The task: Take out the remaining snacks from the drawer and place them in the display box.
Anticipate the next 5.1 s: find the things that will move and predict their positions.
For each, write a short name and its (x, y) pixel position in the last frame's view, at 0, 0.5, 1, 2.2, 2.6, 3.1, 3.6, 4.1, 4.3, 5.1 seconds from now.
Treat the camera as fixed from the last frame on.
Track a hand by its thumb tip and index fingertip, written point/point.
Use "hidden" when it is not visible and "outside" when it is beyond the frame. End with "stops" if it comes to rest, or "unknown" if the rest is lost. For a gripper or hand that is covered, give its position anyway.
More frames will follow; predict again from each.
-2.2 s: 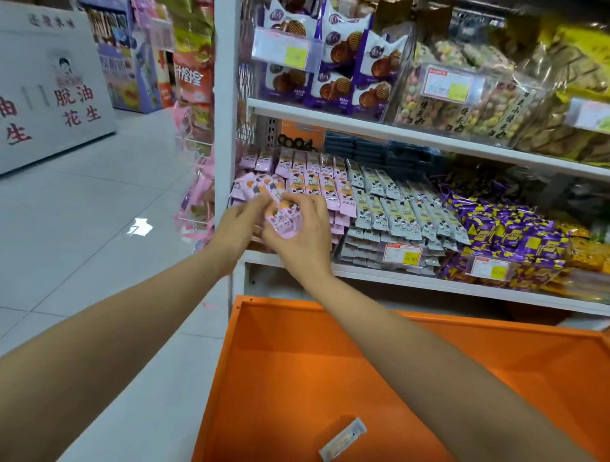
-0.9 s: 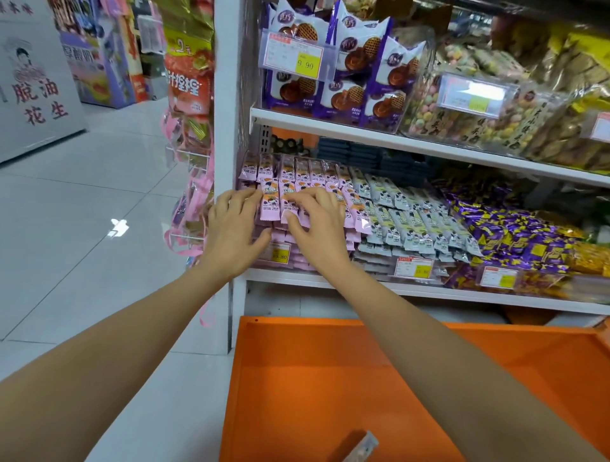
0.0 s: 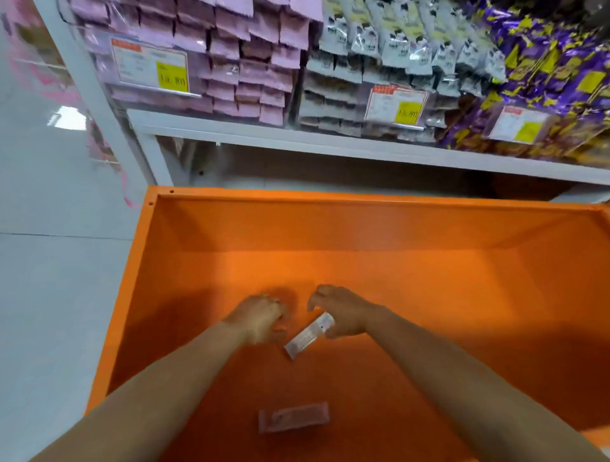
grey-green snack packet: (309, 335) (293, 315) (261, 304) (268, 293) (306, 294) (334, 305) (340, 315) (346, 326) (346, 326) (337, 306)
pink snack packet: (294, 417) (294, 417) (294, 420) (298, 328) (298, 328) (293, 318) (291, 298) (294, 296) (294, 299) (351, 296)
left hand: (287, 327)/(287, 312) (284, 332)/(279, 312) (261, 316)/(248, 316) (267, 305)/(264, 296) (292, 323)/(285, 301) (282, 319)/(285, 302) (284, 277)/(284, 296) (290, 297)/(284, 291) (292, 308)/(287, 300) (329, 312)/(329, 280)
right hand: (325, 333)/(311, 308) (296, 311)/(296, 300) (301, 417)/(301, 379) (295, 314)/(295, 297) (307, 284)/(314, 276) (336, 296)/(335, 278) (297, 310)/(300, 298) (306, 308)/(298, 292) (307, 298)/(302, 275) (351, 299)/(350, 284)

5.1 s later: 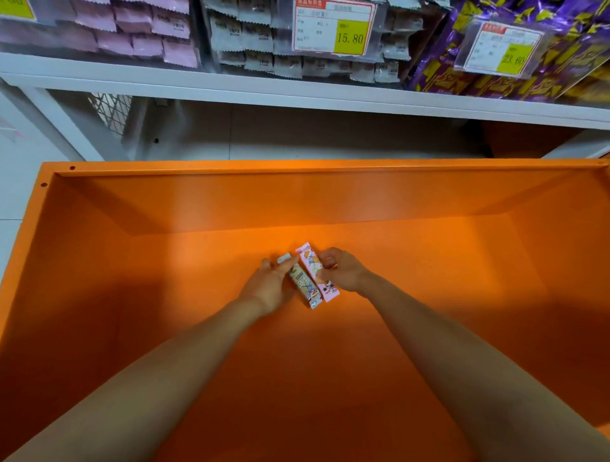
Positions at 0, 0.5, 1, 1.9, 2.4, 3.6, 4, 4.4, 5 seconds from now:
grey-green snack packet: (302, 282) (283, 287) (250, 244) (219, 216) (232, 205) outside outside outside outside
pink snack packet: (317, 271) (314, 270) (276, 241) (232, 205) (245, 204) (175, 46) outside outside outside
left hand: (293, 289)/(295, 254) (266, 292)/(266, 276) (250, 238)/(252, 247) (240, 224)/(232, 214) (236, 229)/(237, 212) (183, 107)/(171, 59) outside outside outside
right hand: (317, 274)/(319, 258) (315, 278)/(318, 268) (272, 255)/(282, 228) (231, 227)/(242, 222) (243, 238)/(253, 217) outside outside outside outside

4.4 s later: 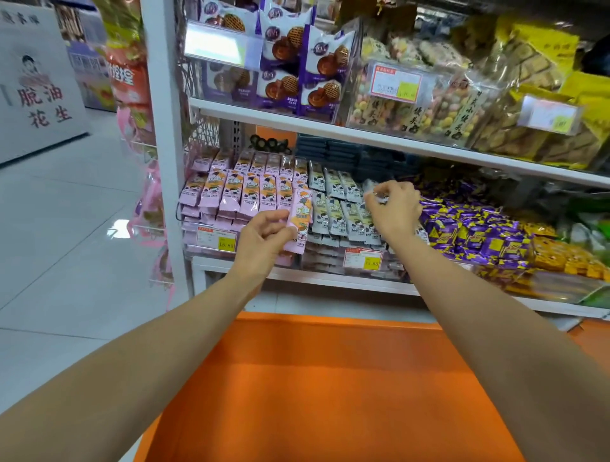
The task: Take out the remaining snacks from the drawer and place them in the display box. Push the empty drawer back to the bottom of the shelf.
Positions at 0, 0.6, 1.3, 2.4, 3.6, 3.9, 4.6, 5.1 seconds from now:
pink snack packet: (299, 220) (204, 192) (192, 188) (192, 188) (192, 188) hidden hidden hidden
orange drawer: (362, 400) (362, 400) (362, 400) (362, 400) (362, 400) (362, 400) (394, 339) (382, 320)
left hand: (295, 231)/(288, 215) (197, 200)/(199, 190) (188, 185)/(188, 187) (202, 294)/(201, 273) (229, 380)/(224, 355) outside outside/(257, 454) (269, 442)/(274, 379)
right hand: (368, 192)/(374, 194) (233, 192)/(237, 174) (218, 205)/(217, 185) (218, 269)/(216, 258) (241, 347)/(252, 318) (267, 436)/(276, 402) outside/(303, 427) (294, 392)/(305, 359)

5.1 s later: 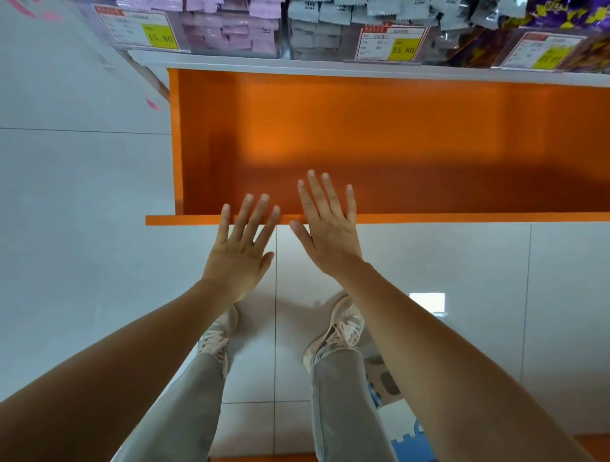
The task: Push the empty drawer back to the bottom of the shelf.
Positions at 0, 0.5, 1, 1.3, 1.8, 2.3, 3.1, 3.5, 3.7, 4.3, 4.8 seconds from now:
orange drawer: (396, 148) (395, 134) (391, 127) (375, 126) (368, 112) (371, 117) (387, 121) stops
left hand: (275, 250)/(273, 206) (277, 230)/(282, 181) (282, 200)/(295, 156) (283, 175)/(291, 133) (293, 138)/(291, 92) (295, 133)/(296, 87) (344, 2)/outside outside outside outside outside
right hand: (292, 217)/(304, 181) (343, 209)/(362, 173) (342, 182)/(356, 144) (340, 169)/(361, 136) (342, 135)/(363, 98) (347, 129)/(364, 87) outside outside outside outside outside

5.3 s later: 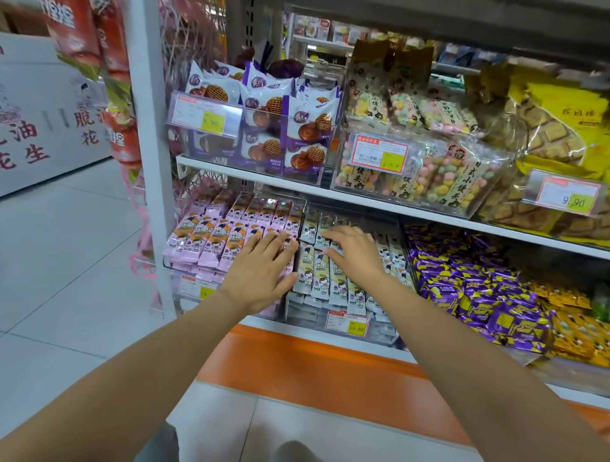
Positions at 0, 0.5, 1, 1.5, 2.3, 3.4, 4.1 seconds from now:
left hand: (301, 270)/(296, 238) (290, 264)/(287, 241) (330, 291)/(326, 259) (339, 297)/(344, 261) (297, 262)/(291, 242) (217, 260)/(219, 229) (199, 252)/(202, 223)
right hand: (325, 246)/(322, 230) (312, 238)/(306, 219) (337, 263)/(335, 244) (347, 295)/(350, 264) (299, 272)/(301, 236) (236, 268)/(247, 235) (214, 223)/(215, 204)

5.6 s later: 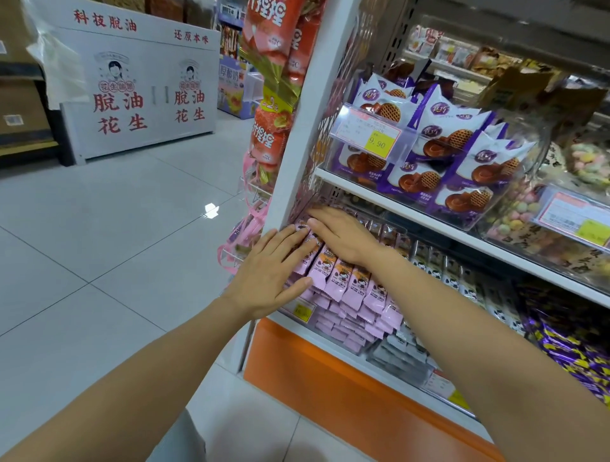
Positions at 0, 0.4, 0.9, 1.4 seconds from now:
left hand: (312, 273)/(312, 238) (328, 286)/(330, 252) (328, 285)/(324, 253) (344, 298)/(339, 267)
right hand: (311, 221)/(309, 212) (342, 267)/(337, 240) (342, 288)/(337, 251) (360, 307)/(363, 263)

